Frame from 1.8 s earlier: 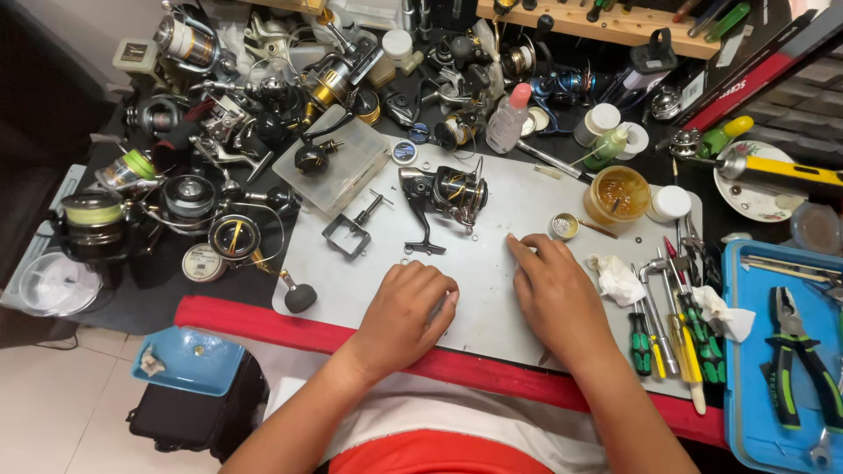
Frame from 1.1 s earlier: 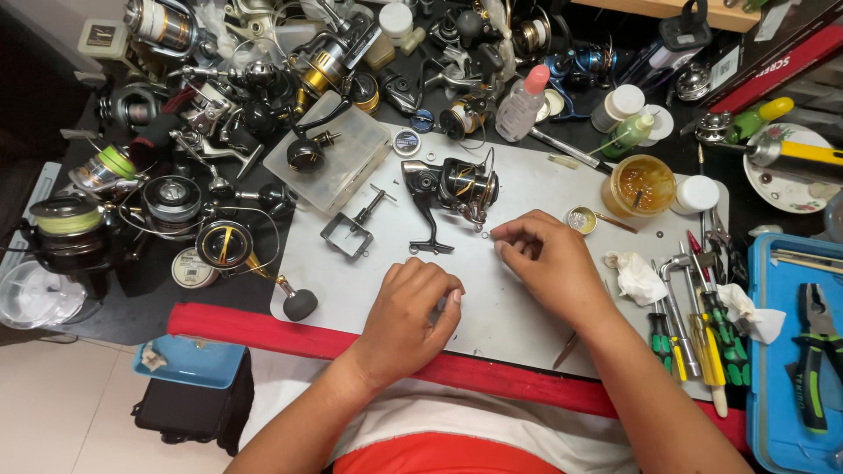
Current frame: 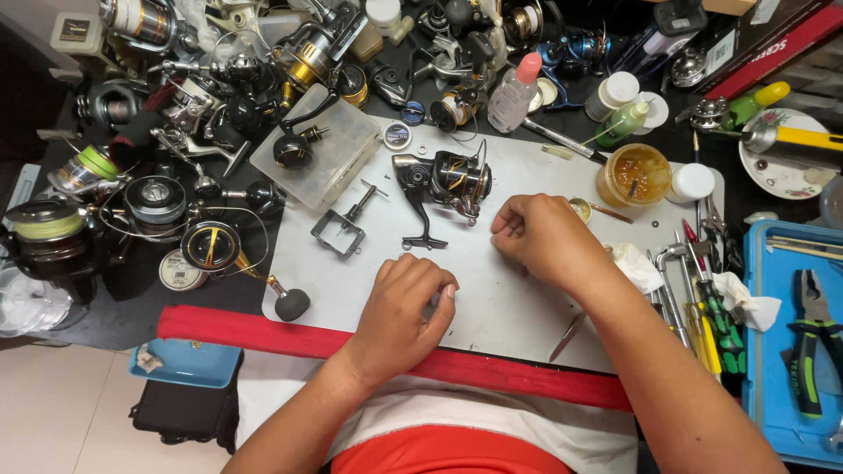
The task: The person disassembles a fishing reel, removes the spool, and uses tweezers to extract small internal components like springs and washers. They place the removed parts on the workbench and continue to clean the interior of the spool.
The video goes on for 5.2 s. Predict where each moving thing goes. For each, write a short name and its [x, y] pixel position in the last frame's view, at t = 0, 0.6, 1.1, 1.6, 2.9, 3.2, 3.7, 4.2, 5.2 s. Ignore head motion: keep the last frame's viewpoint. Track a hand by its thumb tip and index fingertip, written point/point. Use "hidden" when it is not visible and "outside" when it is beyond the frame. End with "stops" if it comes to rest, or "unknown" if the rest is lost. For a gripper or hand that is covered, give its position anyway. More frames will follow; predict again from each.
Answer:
black and gold spinning reel: [441, 182] [441, 182] [441, 182] [441, 182] [451, 185] [456, 185] [461, 181] [465, 182] [460, 187]
crumpled stained white tissue: [637, 267] [637, 267] [637, 267] [637, 267] [637, 267] [637, 267] [637, 267] [616, 264] [627, 308]
thin brown grease brush: [611, 213] [611, 213] [611, 213] [611, 213] [574, 193] [547, 168] [561, 177] stops
open jar of amber grease: [635, 176] [635, 176] [635, 176] [635, 176] [635, 176] [635, 176] [656, 160] stops
left hand: [452, 286]/[458, 290] [449, 287]/[456, 291] [446, 285]/[447, 293] [444, 272]/[444, 250] [429, 206]/[456, 156] [430, 209]/[456, 154] [431, 207]/[463, 156] [438, 213]/[466, 154] [541, 329]/[541, 314]
right hand: [501, 243]/[499, 238] [562, 134]/[566, 136] [563, 119]/[555, 122] [583, 116]/[575, 115] [597, 203]/[598, 199] [561, 178]/[570, 173] [623, 190]/[662, 131] [636, 277]/[616, 250] [634, 309]/[625, 304]

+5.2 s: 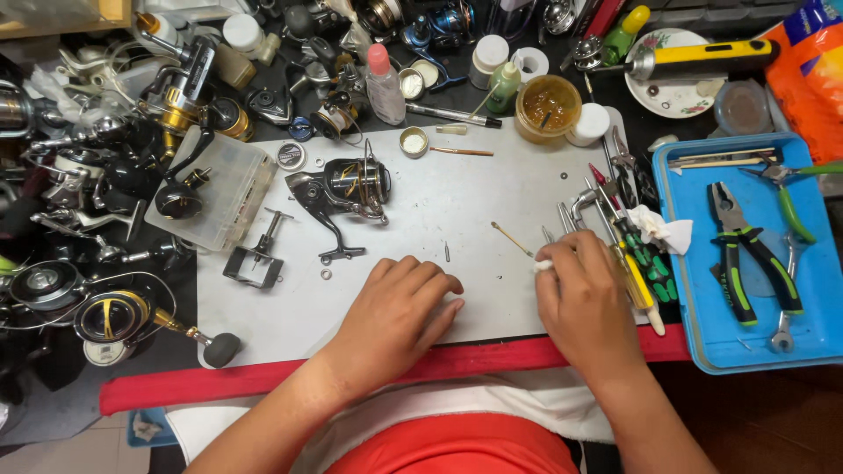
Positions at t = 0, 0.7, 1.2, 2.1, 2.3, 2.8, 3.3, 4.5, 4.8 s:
black and gold spinning reel: [342, 191] [349, 193] [360, 188] [295, 340] [309, 364] [300, 360] [307, 349] [303, 360] [292, 368]
gold reel spool with black knob: [374, 182] [376, 183] [377, 180] [275, 317] [301, 343] [299, 341] [313, 331] [313, 341] [296, 349]
crumpled stained white tissue: [544, 265] [601, 232] [463, 261] [490, 230] [435, 227] [366, 200] [414, 153] [375, 264] [377, 269]
silver metal handle shaft: hidden hidden hidden [371, 210] [371, 210] [340, 191] [291, 200] stops
small gray metal pin: [447, 252] [447, 252] [445, 248] [526, 174] stops
left hand: [458, 308]/[456, 294] [330, 234]/[332, 165] [350, 219]/[352, 157] [313, 346]/[308, 296] [333, 369]/[339, 330] [326, 371]/[327, 327] [330, 355]/[333, 329] [328, 368]/[327, 348] [315, 377]/[320, 345]
right hand: [551, 264]/[542, 261] [592, 235]/[606, 225] [449, 260]/[455, 255] [490, 223]/[461, 205] [418, 226]/[416, 221] [345, 202]/[356, 195] [373, 140]/[416, 143] [393, 284]/[371, 268] [393, 284]/[376, 265]

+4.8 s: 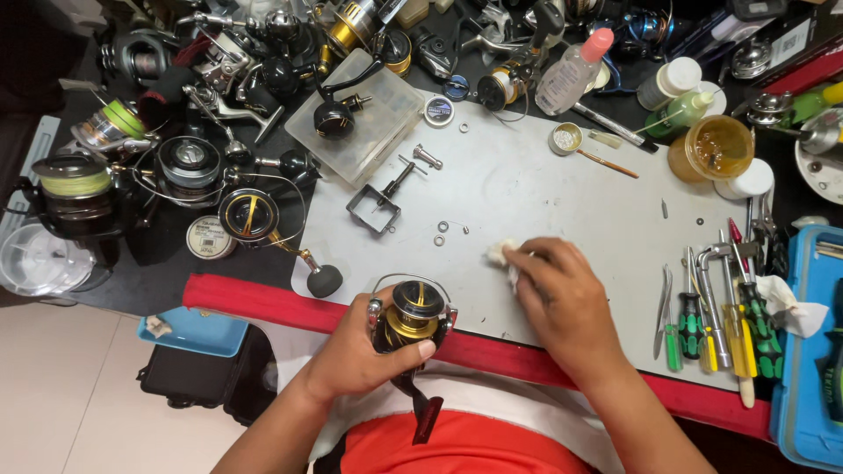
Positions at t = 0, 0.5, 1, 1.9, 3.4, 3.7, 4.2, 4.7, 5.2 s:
crumpled stained white tissue: [503, 255] [496, 236] [485, 203] [572, 168] [482, 331] [616, 259] [634, 292] [639, 318] [563, 252]
left hand: [433, 343]/[436, 312] [422, 350]/[424, 326] [429, 354]/[429, 329] [438, 350]/[433, 330] [440, 350]/[439, 316] stops
right hand: [517, 275]/[507, 251] [515, 251]/[498, 233] [484, 199]/[482, 184] [581, 197]/[563, 169] [496, 347]/[481, 325] [620, 283]/[611, 254] [637, 312]/[639, 280] [643, 335]/[648, 303] [570, 276]/[559, 249]

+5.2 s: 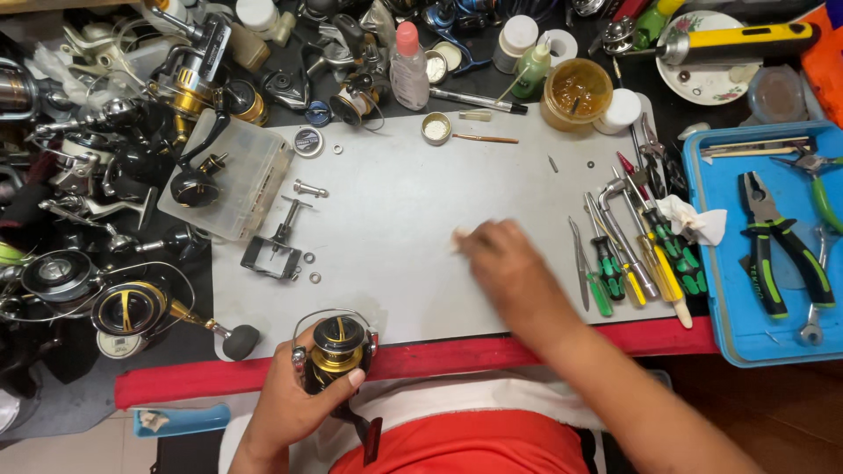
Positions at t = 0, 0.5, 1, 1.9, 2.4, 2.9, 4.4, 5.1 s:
black and gold spinning reel: [335, 359] [335, 362] [338, 351] [337, 338] [342, 335] [344, 341] [340, 345] [467, 275]
gold reel spool with black knob: [339, 342] [338, 343] [343, 333] [338, 322] [344, 320] [346, 324] [343, 329] [474, 262]
crumpled stained white tissue: [460, 240] [359, 181] [466, 258] [565, 154] [491, 242] [473, 286] [528, 331] [726, 227]
left hand: [363, 369]/[359, 338] [362, 371]/[360, 337] [365, 360]/[370, 330] [362, 347]/[357, 315] [368, 345]/[366, 314] [368, 350]/[368, 320] [362, 357]/[362, 329] [507, 295]/[494, 252]
right hand: [474, 260]/[455, 238] [365, 197]/[355, 184] [478, 279]/[461, 256] [576, 167]/[567, 142] [507, 259]/[493, 235] [483, 301]/[471, 271] [541, 350]/[530, 324] [565, 321]/[539, 290]

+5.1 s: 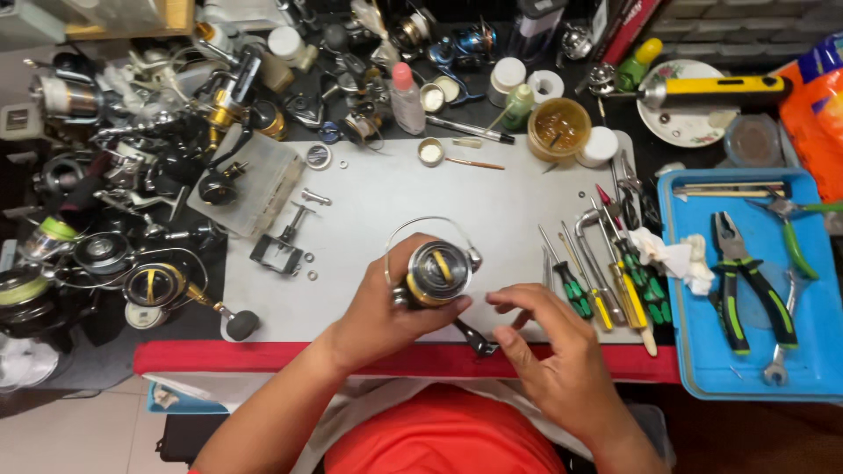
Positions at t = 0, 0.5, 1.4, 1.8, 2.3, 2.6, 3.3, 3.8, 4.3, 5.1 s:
black and gold spinning reel: [432, 280] [420, 239] [408, 243] [411, 246] [417, 248] stops
gold reel spool with black knob: [439, 270] [442, 249] [428, 252] [430, 256] [435, 259] stops
left hand: [464, 301]/[457, 263] [426, 230]/[451, 234] [413, 227]/[432, 234] [414, 231]/[434, 242] [433, 247]/[436, 242] [432, 247]/[435, 241] [435, 247]/[438, 243] [434, 250]/[437, 246] [411, 237]/[438, 247] [433, 249]/[437, 247]
right hand: [507, 326]/[494, 299] [465, 258]/[459, 294] [444, 271]/[452, 271] [446, 278]/[457, 287] [459, 276]/[455, 278] [448, 279]/[454, 279] [460, 275]/[456, 284] [456, 285]/[463, 274] [462, 278]/[461, 297] [459, 284]/[461, 274]

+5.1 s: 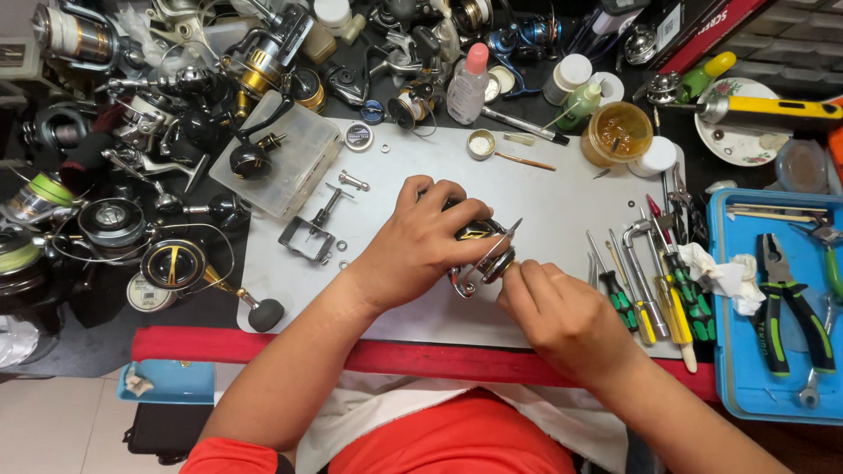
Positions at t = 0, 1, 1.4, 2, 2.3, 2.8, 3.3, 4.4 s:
black and gold spinning reel: [474, 246] [474, 246] [472, 244] [473, 245] [475, 246] [474, 245] [469, 254] [495, 299]
gold reel spool with black knob: [494, 259] [494, 261] [492, 258] [494, 259] [494, 260] [494, 259] [505, 257] [583, 266]
left hand: [492, 245]/[498, 242] [490, 243]/[495, 241] [490, 242]/[493, 241] [492, 246]/[498, 242] [492, 244]/[498, 243] [489, 239]/[495, 238] [494, 284]/[498, 217] [507, 333]/[506, 287]
right hand: [511, 283]/[513, 273] [512, 280]/[514, 282] [512, 281]/[511, 272] [516, 279]/[513, 286] [511, 282]/[514, 278] [508, 281]/[515, 263] [493, 273]/[495, 223] [597, 233]/[551, 231]

